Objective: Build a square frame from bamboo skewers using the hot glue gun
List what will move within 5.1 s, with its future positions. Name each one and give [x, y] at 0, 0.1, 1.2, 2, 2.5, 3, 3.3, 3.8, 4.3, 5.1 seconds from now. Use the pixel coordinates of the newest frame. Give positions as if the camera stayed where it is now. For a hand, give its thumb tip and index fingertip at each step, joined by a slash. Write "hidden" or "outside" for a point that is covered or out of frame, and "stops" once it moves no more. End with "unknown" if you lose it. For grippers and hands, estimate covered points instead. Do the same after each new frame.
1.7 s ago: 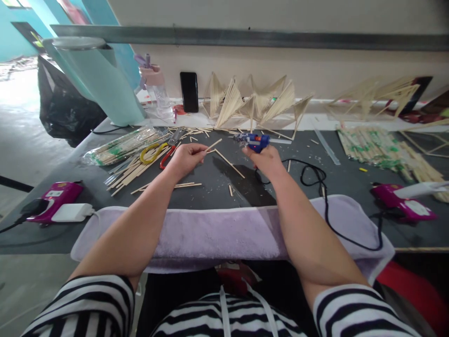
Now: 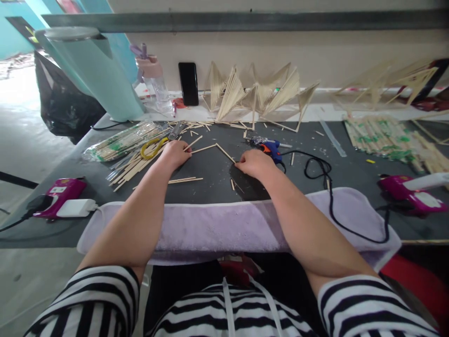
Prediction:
single bamboo skewer: [191, 144] [192, 144] [200, 141] [207, 147] [220, 177] [225, 178] [224, 169] [216, 163] [215, 164] [213, 164]
L-shaped glued skewer frame: [224, 153] [225, 153] [234, 155] [239, 162] [241, 163] [237, 159] [234, 156] [223, 149] [224, 146] [234, 150]
left hand: [190, 155]/[191, 154] [190, 155]/[192, 155] [196, 150]/[199, 150] [205, 154]/[207, 154] [216, 180]/[215, 185] [241, 174]/[242, 182] [235, 163]/[238, 169] [226, 155]/[229, 158] [225, 157]/[229, 161] [216, 169]/[219, 172]
right hand: [237, 165]/[240, 167] [236, 166]/[239, 167] [235, 150]/[231, 152] [231, 150]/[233, 152] [236, 148]/[237, 147] [235, 151]/[236, 145] [236, 151]/[237, 147] [227, 162]/[234, 167] [223, 166]/[229, 168] [230, 163]/[238, 166]

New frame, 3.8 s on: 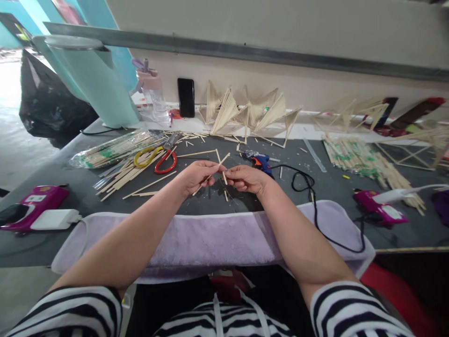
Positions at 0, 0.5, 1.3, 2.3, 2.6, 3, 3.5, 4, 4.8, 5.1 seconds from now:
single bamboo skewer: [212, 174] [211, 175] [208, 176] [216, 188] stops
L-shaped glued skewer frame: [220, 162] [220, 159] [229, 163] [226, 162] stops
left hand: [221, 167]/[225, 170] [220, 169]/[224, 173] [212, 180]/[214, 183] [218, 193]/[219, 195] stops

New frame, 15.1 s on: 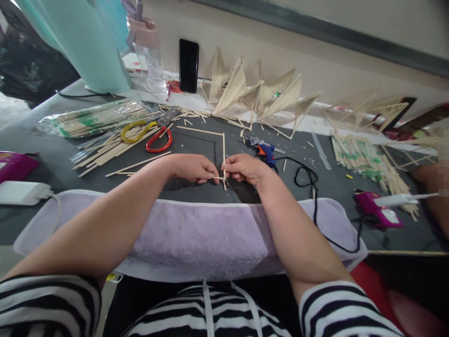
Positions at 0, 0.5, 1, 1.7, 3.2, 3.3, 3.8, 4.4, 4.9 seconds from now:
single bamboo skewer: [215, 178] [217, 177] [218, 176] [215, 176] [198, 173] stops
left hand: [215, 182]/[217, 187] [215, 183]/[215, 183] [214, 177]/[212, 180] [210, 175]/[209, 177] [209, 152]/[211, 157] [207, 152]/[209, 156] [198, 143]/[201, 146] [200, 139]/[204, 140] [201, 139]/[203, 144]
right hand: [219, 168]/[226, 170] [219, 168]/[226, 169] [219, 167]/[227, 169] [218, 168]/[223, 171] [252, 105]/[252, 106] [250, 101]/[249, 101] [241, 135]/[237, 132] [230, 156]/[222, 153] [230, 157]/[221, 155]

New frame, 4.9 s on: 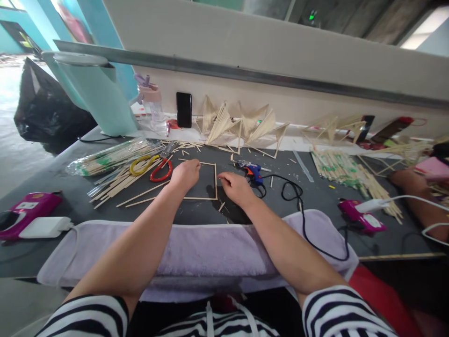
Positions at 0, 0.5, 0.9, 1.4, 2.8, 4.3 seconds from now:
twisted bamboo skewer sculpture: [218, 124] [218, 124] [218, 124] [220, 121] [209, 125] [205, 123]
left hand: [197, 167]/[199, 170] [198, 169]/[200, 172] [191, 154]/[192, 157] [188, 143]/[186, 145] [185, 159]/[185, 161] [181, 165]/[183, 170]
right hand: [223, 180]/[215, 179] [225, 179]/[218, 178] [239, 140]/[239, 135] [232, 143]/[231, 144] [227, 141]/[224, 145] [220, 142]/[217, 145]

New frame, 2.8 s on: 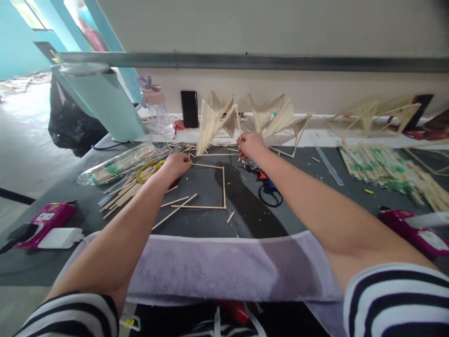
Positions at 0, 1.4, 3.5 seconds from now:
twisted bamboo skewer sculpture: [215, 124] [212, 122] [226, 123]
left hand: [190, 163]/[191, 165] [187, 171]/[190, 175] [184, 169]/[187, 173]
right hand: [236, 141]/[233, 146] [229, 142]/[226, 145] [248, 143]/[245, 145]

